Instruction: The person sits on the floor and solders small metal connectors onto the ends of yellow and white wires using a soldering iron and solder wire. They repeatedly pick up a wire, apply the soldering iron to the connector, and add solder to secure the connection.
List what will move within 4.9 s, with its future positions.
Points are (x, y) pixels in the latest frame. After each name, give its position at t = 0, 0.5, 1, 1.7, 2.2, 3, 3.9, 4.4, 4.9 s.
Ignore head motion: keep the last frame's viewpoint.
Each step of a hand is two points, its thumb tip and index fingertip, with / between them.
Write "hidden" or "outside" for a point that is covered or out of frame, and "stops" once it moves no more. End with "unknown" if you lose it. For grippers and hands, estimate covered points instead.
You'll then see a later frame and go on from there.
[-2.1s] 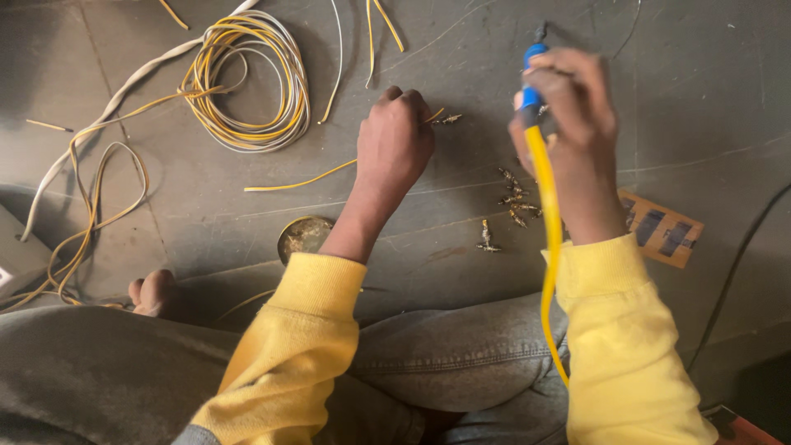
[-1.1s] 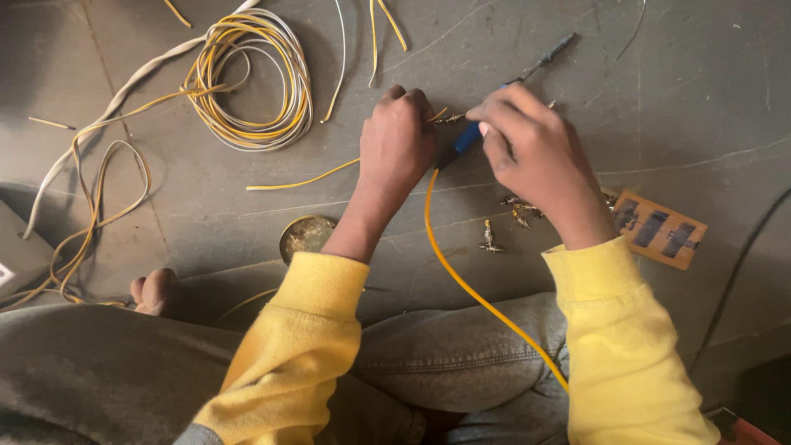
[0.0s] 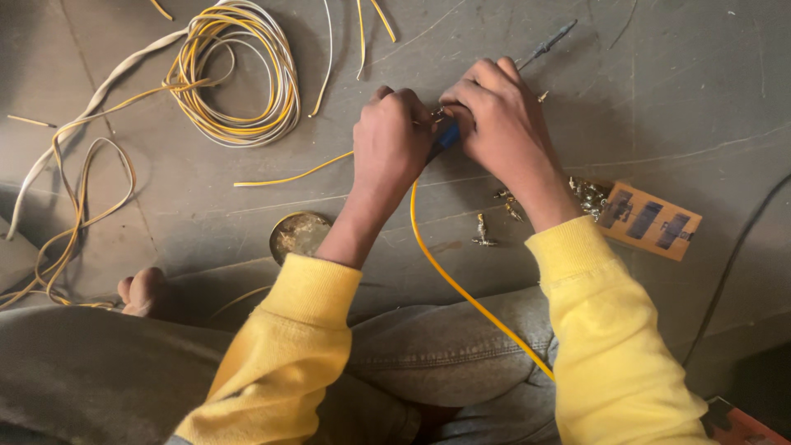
blue soldering iron: (529, 62) (495, 70) (608, 39) (750, 61) (749, 59) (598, 96) (484, 118) (444, 136) (456, 134)
right hand: (456, 109)/(451, 100) (481, 136)/(469, 116) (603, 75)/(631, 52) outside/(774, 67) outside/(764, 62) (660, 89)/(677, 85) (535, 109)/(571, 94) (505, 136)/(543, 113) (516, 130)/(556, 108)

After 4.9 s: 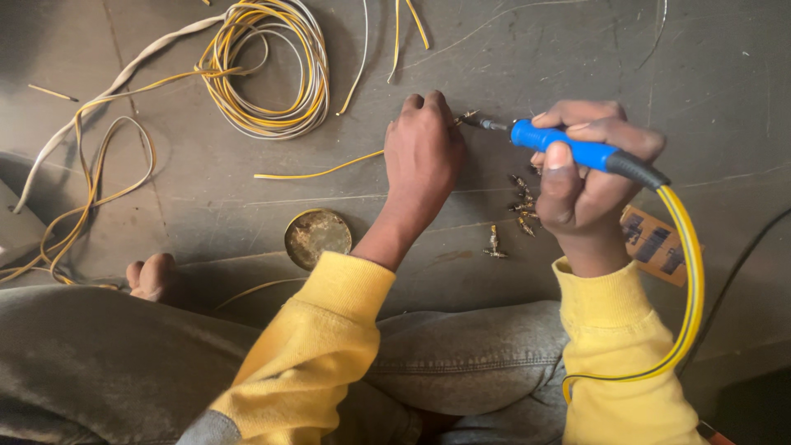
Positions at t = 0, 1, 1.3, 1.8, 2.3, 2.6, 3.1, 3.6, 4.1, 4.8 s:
blue soldering iron: (562, 145) (557, 157) (557, 159) (541, 159) (541, 159) (540, 159) (538, 158) (600, 137) (600, 107) (514, 111)
right hand: (553, 145)/(594, 128) (551, 163)/(590, 144) (549, 165)/(588, 145) (537, 166)/(575, 145) (539, 164)/(578, 145) (537, 167)/(575, 148) (536, 166)/(574, 146) (614, 143)/(652, 137) (586, 126)/(611, 111) (512, 132)/(502, 121)

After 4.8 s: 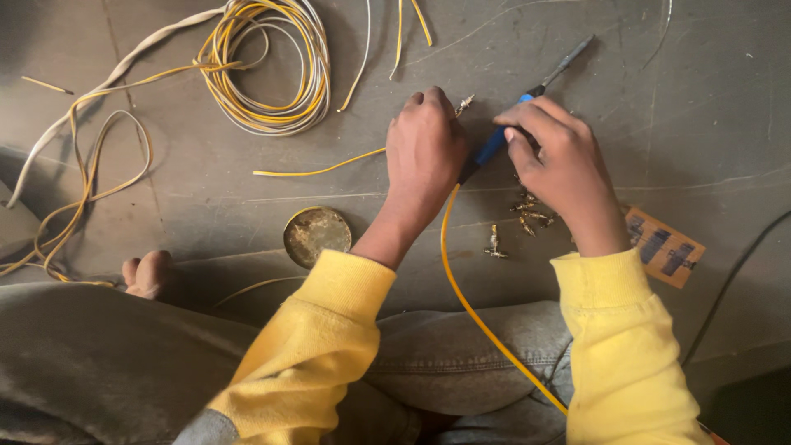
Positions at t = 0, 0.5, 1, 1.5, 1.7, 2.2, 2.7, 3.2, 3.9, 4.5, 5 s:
blue soldering iron: (519, 108) (519, 126) stops
short yellow wire: (352, 158) (374, 153) (378, 131) (377, 139) (379, 130) (385, 120) (381, 120) (381, 128) outside hidden hidden
small metal connector: (465, 104) (511, 103) (521, 111) (523, 111) (524, 112) (525, 113) (526, 109) (528, 114) hidden hidden hidden
yellow and white wire piece: (400, 37) (400, 37) (400, 37) (400, 37) (400, 37) (400, 37) (400, 37) (400, 37) (400, 37) outside outside
left hand: (446, 120)/(443, 115) (478, 116)/(479, 109) (489, 112)/(484, 98) (487, 113)/(486, 104) (490, 113)/(488, 103) (489, 119)/(494, 95) (489, 121)/(494, 100) (497, 118)/(489, 106) (637, 169)/(677, 125) (602, 78)/(592, 26) outside
right hand: (513, 131)/(503, 120) (523, 111)/(527, 79) (517, 122)/(520, 105) (521, 122)/(531, 105) (521, 122)/(531, 107) (523, 119)/(532, 109) (523, 115)/(535, 107) (532, 119)/(544, 110) outside outside outside

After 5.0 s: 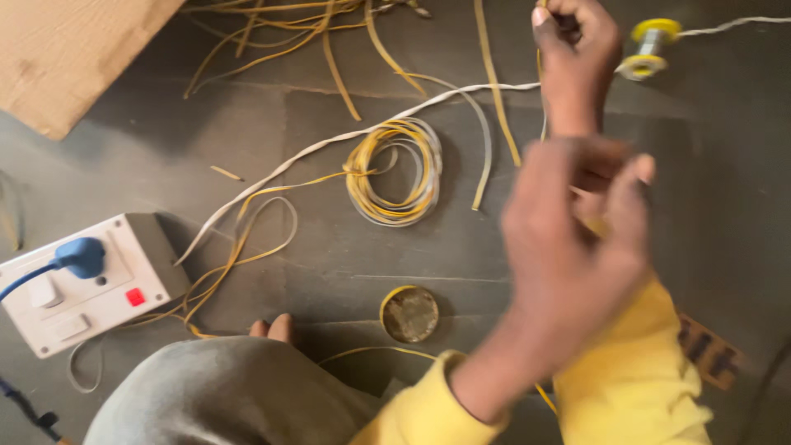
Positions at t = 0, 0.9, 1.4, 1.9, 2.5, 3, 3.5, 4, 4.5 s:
yellow and white wire piece: (541, 74) (637, 274) (545, 294) (537, 295) (601, 223) (590, 273) (553, 279) (544, 223) (541, 222)
small metal connector: (608, 229) (608, 229) (595, 231) (535, 207) (559, 205) (571, 222) (543, 208) (522, 213) (522, 211)
left hand: (653, 177)/(624, 167) (617, 215)/(632, 198) (571, 224)/(584, 210) (542, 223)/(547, 219) (576, 221)/(574, 210) (591, 228)/(599, 223) (563, 216)/(557, 207) (524, 216)/(527, 213) (518, 215)/(523, 213)
right hand: (539, 12)/(545, 14) (743, 216)/(727, 207) (628, 239)/(641, 241) (573, 222)/(576, 215) (602, 216)/(599, 209) (618, 230)/(619, 227) (578, 224)/(586, 216) (560, 220)/(556, 214) (600, 257)/(582, 235)

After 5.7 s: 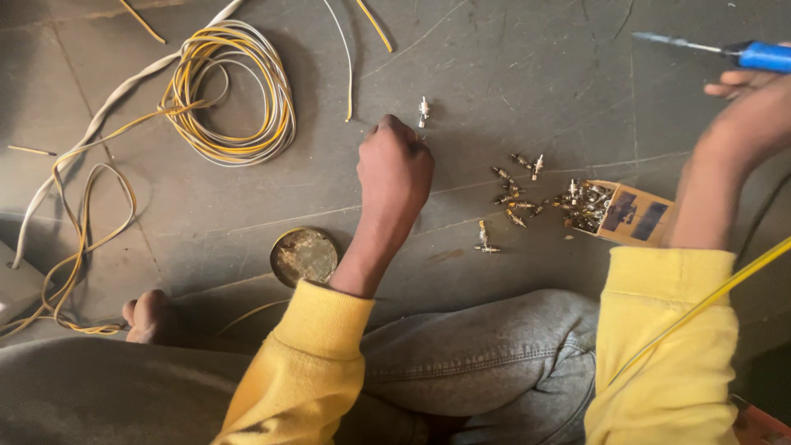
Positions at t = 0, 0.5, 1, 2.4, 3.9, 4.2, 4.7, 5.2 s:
blue soldering iron: (756, 54) (738, 46) (745, 42) (495, 103) (446, 138) (445, 141) (444, 145) (441, 148)
right hand: outside/(769, 51) (786, 61)/(760, 43) outside/(762, 40) (559, 70)/(582, 71) (508, 115)/(550, 100) (509, 113)/(550, 100) (506, 119)/(549, 102) (506, 120)/(547, 106)

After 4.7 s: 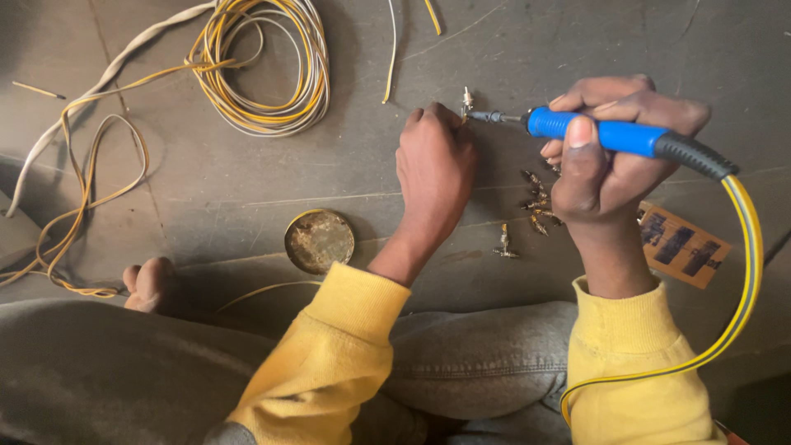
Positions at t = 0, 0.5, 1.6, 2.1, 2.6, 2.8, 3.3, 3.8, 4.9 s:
blue soldering iron: (596, 131) (598, 133) (603, 130) (599, 129) (603, 122) (611, 123) (639, 117) (641, 116) (644, 111)
right hand: (578, 117)/(622, 106) (579, 119)/(620, 110) (586, 118)/(625, 107) (583, 116)/(625, 107) (588, 111)/(629, 102) (595, 109)/(637, 104) (632, 101)/(670, 99) (635, 101)/(674, 96) (639, 101)/(684, 90)

